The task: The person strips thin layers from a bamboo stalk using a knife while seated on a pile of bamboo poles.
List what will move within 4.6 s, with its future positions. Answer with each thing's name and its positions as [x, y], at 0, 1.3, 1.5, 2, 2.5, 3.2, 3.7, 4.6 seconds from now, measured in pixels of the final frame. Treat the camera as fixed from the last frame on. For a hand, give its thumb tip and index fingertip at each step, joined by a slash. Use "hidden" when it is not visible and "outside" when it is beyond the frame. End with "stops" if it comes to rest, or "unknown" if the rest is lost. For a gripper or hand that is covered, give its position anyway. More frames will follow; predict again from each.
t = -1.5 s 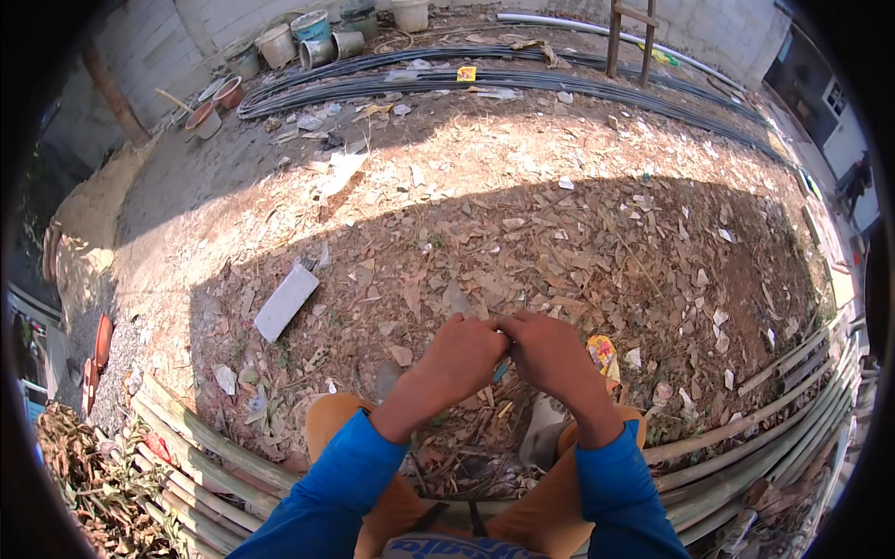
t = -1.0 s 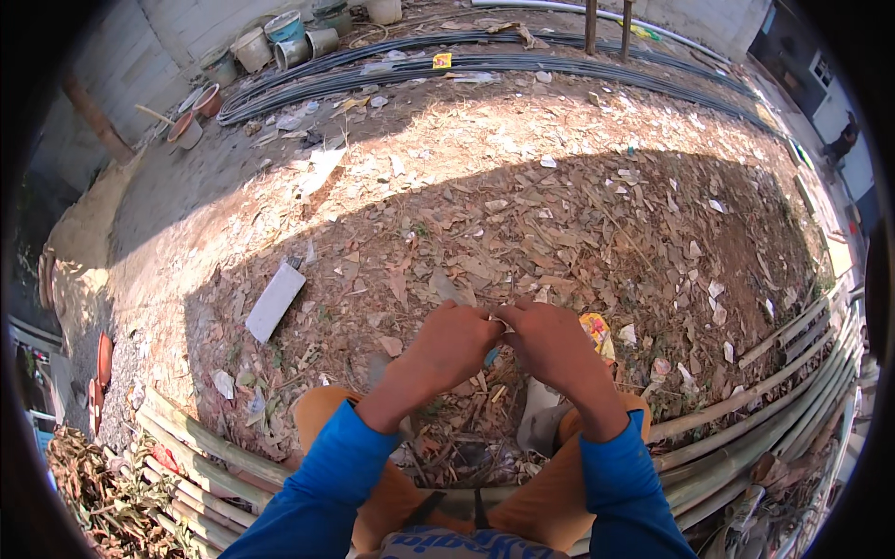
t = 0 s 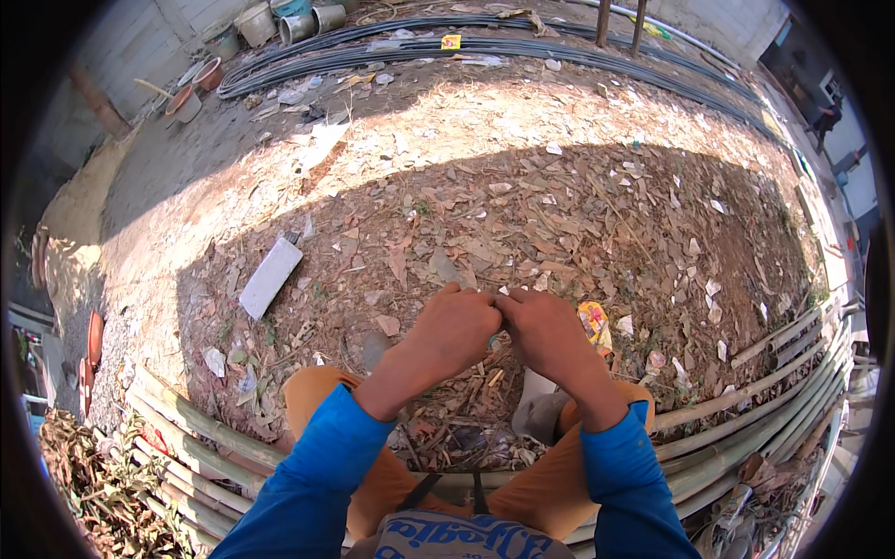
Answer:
left hand: [485, 328]/[490, 329] [506, 299]/[512, 281] [522, 302]/[531, 277] [534, 329]/[541, 285] [537, 335]/[548, 302] [538, 330]/[544, 299] [534, 327]/[531, 249] [535, 325]/[538, 251]
right hand: [514, 321]/[501, 307] [517, 287]/[514, 269] [515, 278]/[514, 272] [533, 271]/[525, 296] [551, 257]/[532, 309] [524, 269]/[520, 286] [519, 276]/[521, 295] [530, 270]/[528, 301]

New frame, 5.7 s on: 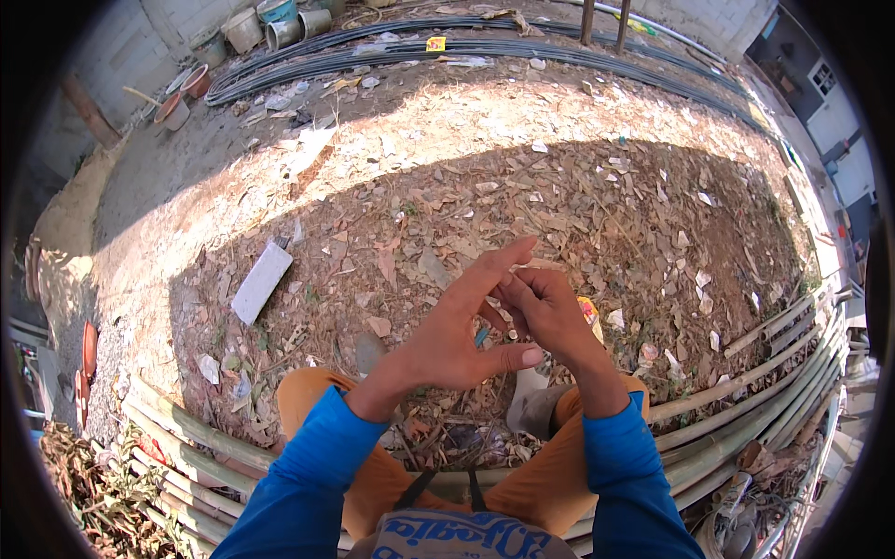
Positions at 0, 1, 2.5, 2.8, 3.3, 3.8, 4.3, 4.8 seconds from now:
left hand: [540, 358]/[526, 237] [501, 284]/[513, 238] [518, 320]/[512, 233] [469, 255]/[494, 229] [489, 281]/[493, 229] [519, 318]/[506, 232] [515, 316]/[508, 234] [495, 289]/[501, 233]
right hand: [502, 274]/[499, 305] [504, 273]/[505, 303] [494, 273]/[498, 318] [485, 288]/[494, 309] [483, 281]/[488, 306] stops

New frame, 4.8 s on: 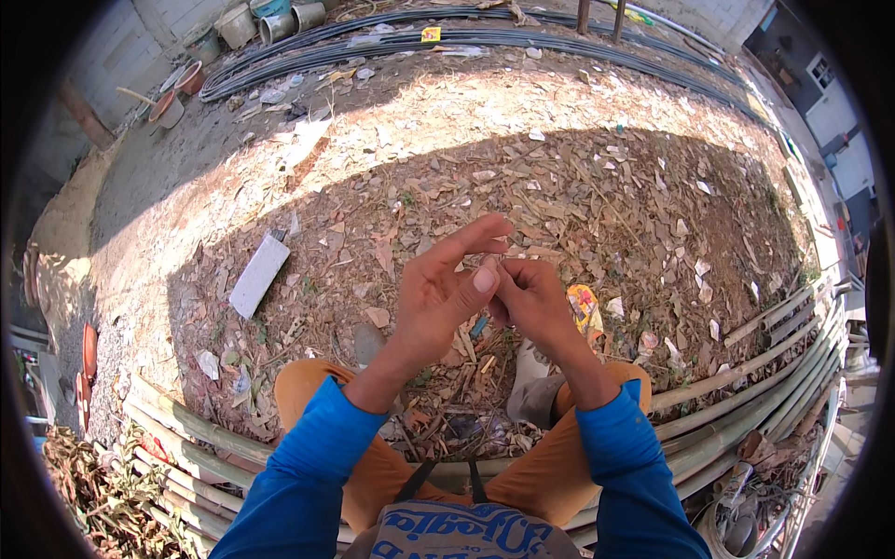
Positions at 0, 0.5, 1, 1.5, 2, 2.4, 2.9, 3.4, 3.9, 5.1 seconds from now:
left hand: [492, 274]/[497, 218] [491, 280]/[493, 214] [520, 323]/[510, 225] [511, 295]/[507, 224] [521, 323]/[517, 239] [525, 334]/[518, 237] [506, 296]/[512, 232] [513, 312]/[514, 235] [506, 291]/[509, 231] [520, 298]/[509, 234]

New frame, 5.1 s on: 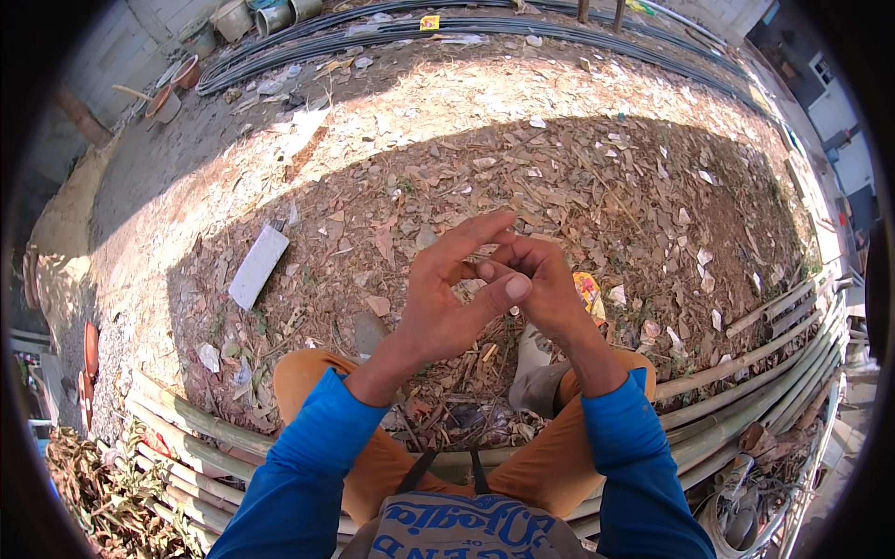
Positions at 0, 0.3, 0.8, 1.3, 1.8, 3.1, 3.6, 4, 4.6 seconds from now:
left hand: [523, 284]/[512, 218] [516, 272]/[509, 216] [518, 279]/[512, 221] [402, 231]/[508, 197] [324, 300]/[543, 299] [410, 333]/[561, 295] [488, 322]/[556, 255] [495, 387]/[574, 296] [533, 330]/[535, 229]
right hand: [486, 262]/[487, 278] [487, 260]/[484, 268] [485, 262]/[482, 287] [496, 241]/[483, 266] [482, 284]/[473, 274] [498, 260]/[495, 275] [548, 237]/[535, 219] [541, 251]/[531, 251] [554, 241]/[544, 221]

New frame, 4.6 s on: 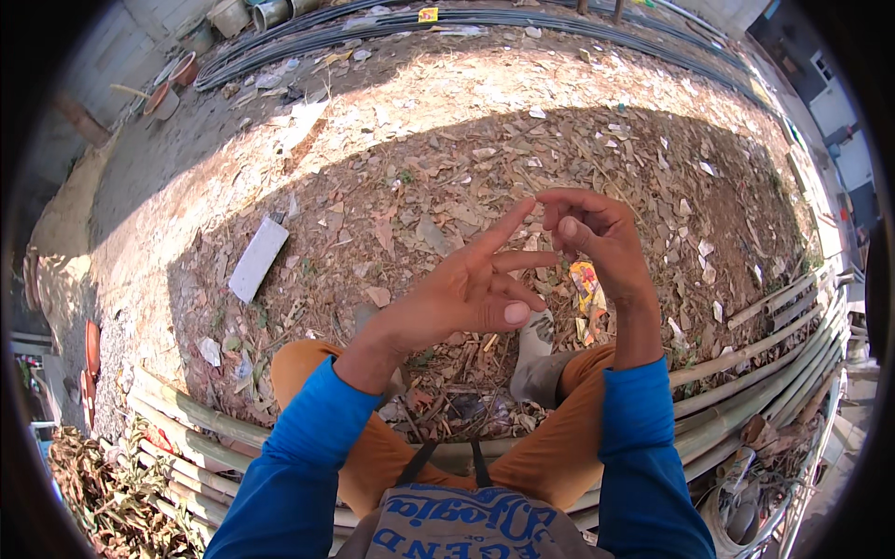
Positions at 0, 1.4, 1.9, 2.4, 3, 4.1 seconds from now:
left hand: [530, 314]/[531, 214] [493, 231]/[486, 283] [505, 237]/[486, 261] [484, 229]/[461, 214] [486, 229]/[476, 228] [569, 316]/[557, 266]
right hand: [551, 226]/[541, 206] [470, 310]/[463, 296] [488, 281]/[489, 240] [419, 343]/[422, 295] [421, 321]/[434, 310] [515, 223]/[522, 200]

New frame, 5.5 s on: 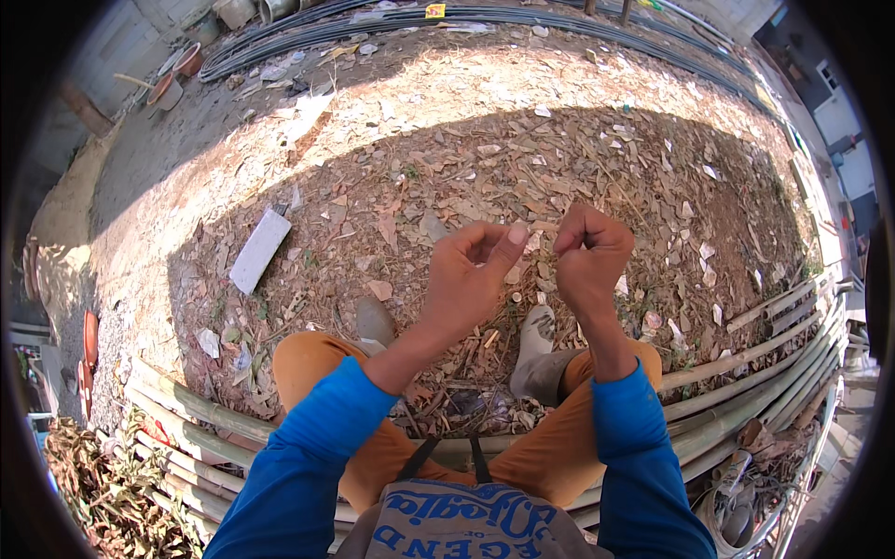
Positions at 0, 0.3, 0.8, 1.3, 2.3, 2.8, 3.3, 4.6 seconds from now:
left hand: [520, 234]/[520, 243] [508, 226]/[509, 230] [502, 219]/[512, 251] [514, 230]/[527, 279] [507, 329]/[524, 276] [416, 171]/[468, 199] [533, 294]/[510, 321] [504, 235]/[510, 266]
right hand: [570, 248]/[557, 236] [530, 246]/[522, 238] [483, 258]/[486, 270] [549, 222]/[511, 262] [458, 303]/[442, 349] [448, 327]/[443, 309] [448, 363]/[429, 330] [515, 272]/[506, 199]

